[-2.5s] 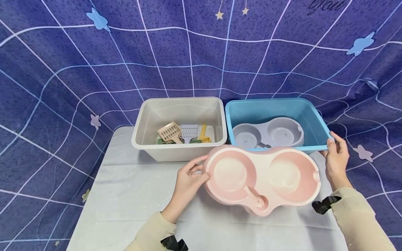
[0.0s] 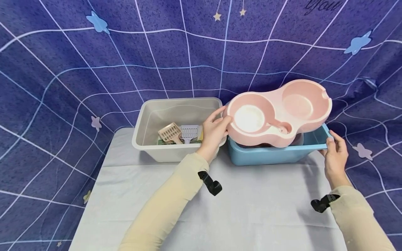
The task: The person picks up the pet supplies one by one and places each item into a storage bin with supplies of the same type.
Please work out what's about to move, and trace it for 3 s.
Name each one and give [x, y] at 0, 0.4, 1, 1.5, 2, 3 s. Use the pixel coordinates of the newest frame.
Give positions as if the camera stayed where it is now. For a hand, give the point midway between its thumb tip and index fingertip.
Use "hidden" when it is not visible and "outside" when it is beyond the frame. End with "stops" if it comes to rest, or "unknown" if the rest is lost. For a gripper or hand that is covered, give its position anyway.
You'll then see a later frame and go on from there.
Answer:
pink double pet bowl: [279, 113] [279, 112] [280, 117] [281, 118] [275, 124] [272, 127]
left hand: [225, 112] [229, 111] [236, 113] [235, 114] [237, 116] [232, 123]

